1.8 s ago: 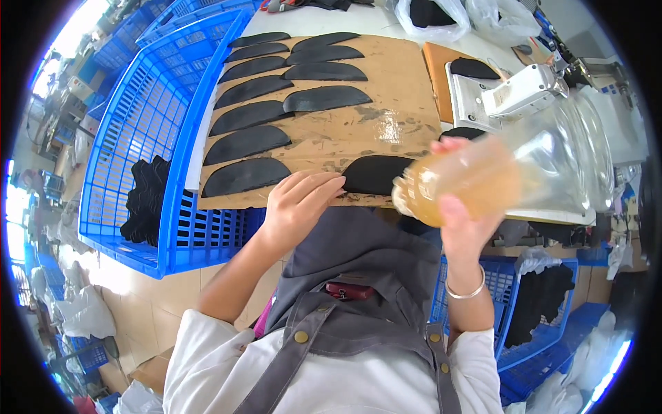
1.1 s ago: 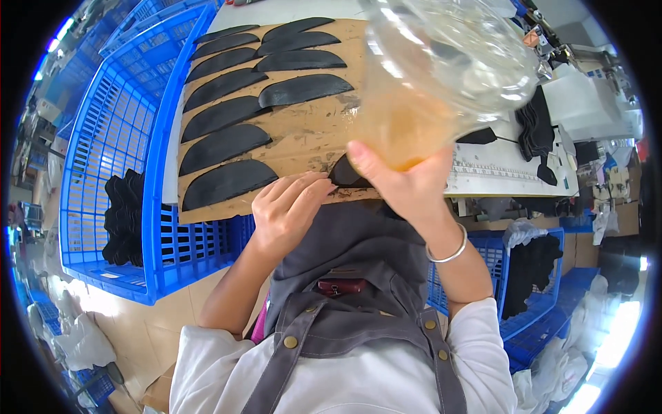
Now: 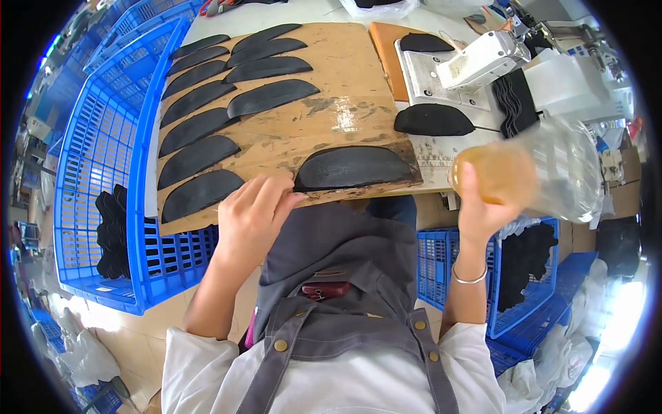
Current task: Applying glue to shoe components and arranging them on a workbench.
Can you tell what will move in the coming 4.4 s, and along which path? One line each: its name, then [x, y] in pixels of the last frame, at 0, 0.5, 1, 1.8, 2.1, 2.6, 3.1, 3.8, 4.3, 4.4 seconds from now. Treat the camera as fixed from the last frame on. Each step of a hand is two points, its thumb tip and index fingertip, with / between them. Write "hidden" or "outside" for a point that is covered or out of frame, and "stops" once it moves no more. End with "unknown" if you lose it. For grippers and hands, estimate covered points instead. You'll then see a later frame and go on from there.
clear bottle of amber glue: [522, 174] [502, 200] [459, 178] [463, 178] [480, 181] [339, 100] [464, 117] [457, 142] [516, 190] [504, 188]
black half-moon shoe piece: [354, 168] [380, 165] [342, 155] [290, 119] [271, 123] stops
black half-moon shoe piece: hidden hidden [350, 169] [350, 169] [350, 169] [350, 169] [350, 169] [350, 169] [350, 169] [367, 169]
left hand: [297, 193]/[288, 188] [370, 182]/[365, 169] [350, 152]/[344, 149] [289, 132]/[277, 132] [290, 148]/[273, 142] [285, 200]/[289, 188] [287, 198]/[289, 189] [287, 194]/[287, 190] [327, 194]/[323, 177] [353, 198]/[353, 178]
right hand: [463, 169]/[511, 149] [493, 214]/[498, 173] [476, 205]/[439, 149] [485, 202]/[448, 147] [493, 206]/[466, 143] [281, 183]/[315, 100] [402, 153]/[445, 112] [371, 185]/[402, 139] [517, 206]/[514, 159] [506, 207]/[497, 157]

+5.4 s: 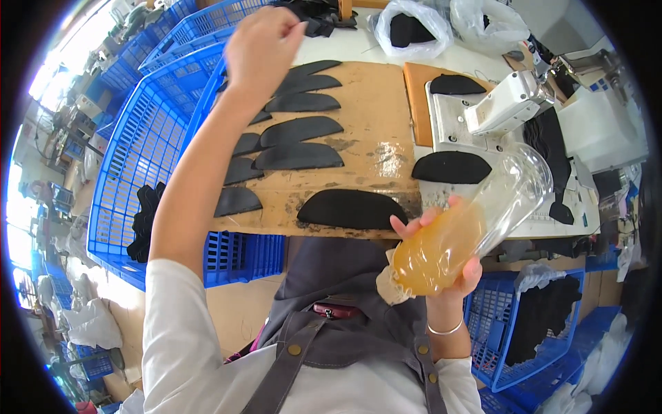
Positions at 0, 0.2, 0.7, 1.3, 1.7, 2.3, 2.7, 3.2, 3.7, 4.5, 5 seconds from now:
clear bottle of amber glue: [471, 226] [484, 235] [496, 234] [492, 216] [383, 157] [430, 161] [416, 192] [521, 232] [513, 246] [460, 215] [463, 220]
black half-moon shoe piece: hidden hidden [375, 72] [348, 68] stops
black half-moon shoe piece: [352, 209] [352, 209] [352, 209] [352, 209] [352, 209] [352, 209] [352, 209] [352, 209] [381, 210] [314, 138] [394, 107]
left hand: [309, 30]/[299, 31] [361, 61]/[358, 58] [375, 78]/[365, 75] [319, 204]/[320, 195] [303, 223]/[300, 216] [304, 225]/[302, 217] [301, 224]/[301, 216] [305, 222]/[300, 216] [366, 226]/[362, 210] [316, 110]/[306, 114] [389, 108]/[386, 103]
right hand: [477, 262]/[450, 194] [492, 275]/[466, 201] [506, 271]/[482, 206] [475, 244]/[490, 178] [302, 209]/[346, 137] [358, 197]/[406, 151] [332, 223]/[381, 163] [455, 228]/[510, 204] [503, 265]/[513, 214] [458, 250]/[437, 187] [457, 259]/[444, 194]

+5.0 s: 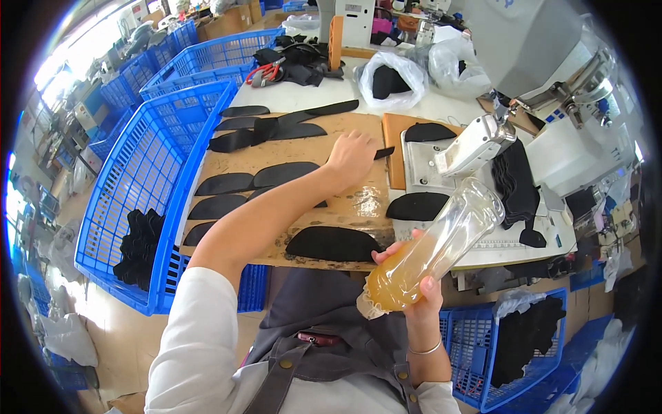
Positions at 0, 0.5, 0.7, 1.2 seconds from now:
clear bottle of amber glue: [432, 248] [445, 262] [452, 269] [504, 268]
left hand: [371, 155]/[368, 151] [369, 169]/[359, 158] [371, 142]/[359, 124] unknown
right hand: [427, 280]/[416, 229] [442, 287]/[431, 237] [446, 295]/[437, 246] [423, 325]/[408, 269]

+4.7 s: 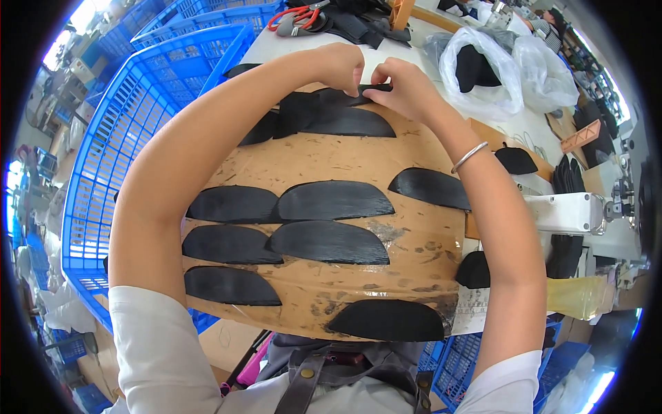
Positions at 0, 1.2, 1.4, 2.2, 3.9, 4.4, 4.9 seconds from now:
black half-moon shoe piece: [374, 89] [469, 62] [506, 87] [424, 125] stops
black half-moon shoe piece: [297, 112] [297, 112] [297, 112] [297, 112] [308, 111] [293, 113] [283, 120]
left hand: [349, 97]/[348, 85] [347, 89]/[350, 82] [347, 86]/[354, 84] [347, 90]/[353, 88] [327, 62]/[322, 59] [276, 130]/[282, 97] [267, 137]/[264, 107]
right hand: [370, 93]/[379, 86] [502, 39]/[501, 43] [520, 55]/[523, 54] [392, 97]/[393, 92] [342, 112]/[332, 104] [319, 109]/[313, 104] [303, 115]/[295, 105]

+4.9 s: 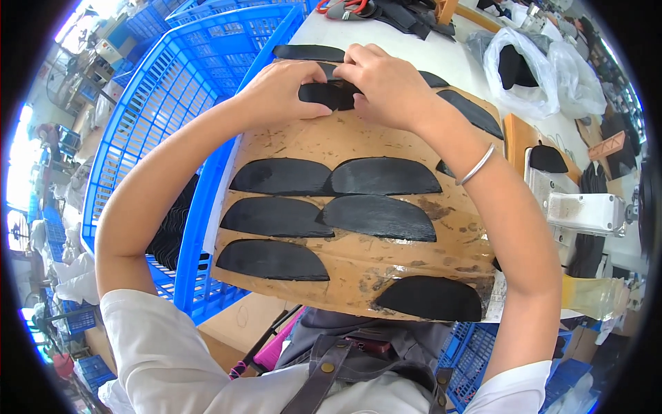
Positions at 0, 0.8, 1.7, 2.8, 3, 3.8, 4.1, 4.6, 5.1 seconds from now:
black half-moon shoe piece: [336, 95] [345, 98] [386, 93] [393, 103] [394, 104] hidden hidden hidden hidden
black half-moon shoe piece: hidden [319, 106] [315, 106] [308, 115] [313, 122] [295, 106] [260, 89] [225, 94] [141, 93]
left hand: [321, 110]/[319, 81] [317, 110]/[307, 92] [331, 98]/[305, 93] [312, 103]/[299, 110] [312, 101]/[297, 114] [275, 117]/[270, 103] [240, 98]/[257, 91] [203, 99]/[239, 75] [117, 95]/[145, 70]
right hand: [359, 92]/[351, 81] [362, 91]/[342, 83] [395, 89]/[392, 87] [331, 83]/[356, 84] [352, 73]/[372, 80] [333, 98]/[348, 69] [333, 100]/[350, 72] [330, 100]/[344, 73] [329, 101]/[344, 71]

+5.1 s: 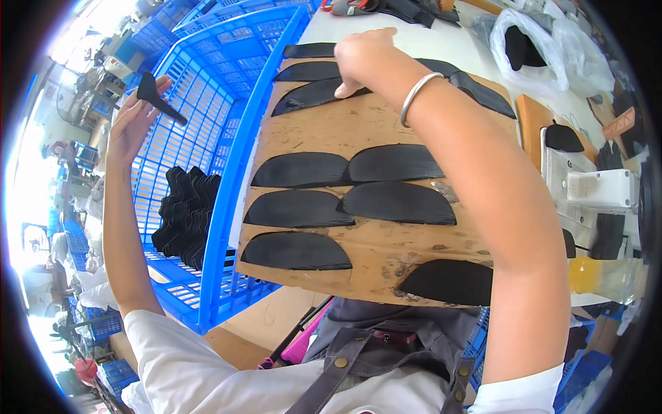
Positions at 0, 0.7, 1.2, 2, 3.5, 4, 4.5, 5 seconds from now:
black half-moon shoe piece: [158, 99] [310, 105] [312, 115] [317, 122] [309, 124] [296, 126] stops
black half-moon shoe piece: [312, 96] [312, 96] [312, 96] [312, 96] [312, 96] [313, 80] [309, 86] [312, 86]
left hand: [135, 103]/[160, 78] [281, 140]/[322, 120] [284, 140]/[307, 120] [301, 133]/[302, 109] [286, 133]/[282, 128] [327, 89]/[324, 76] [297, 88]/[287, 83] [289, 97]/[284, 93]
right hand: [345, 94]/[356, 65] [345, 93]/[360, 66] [346, 93]/[362, 68] [345, 92]/[362, 67] [346, 91]/[360, 66] [356, 77]/[385, 64] [359, 85]/[382, 67] [360, 87]/[382, 66]

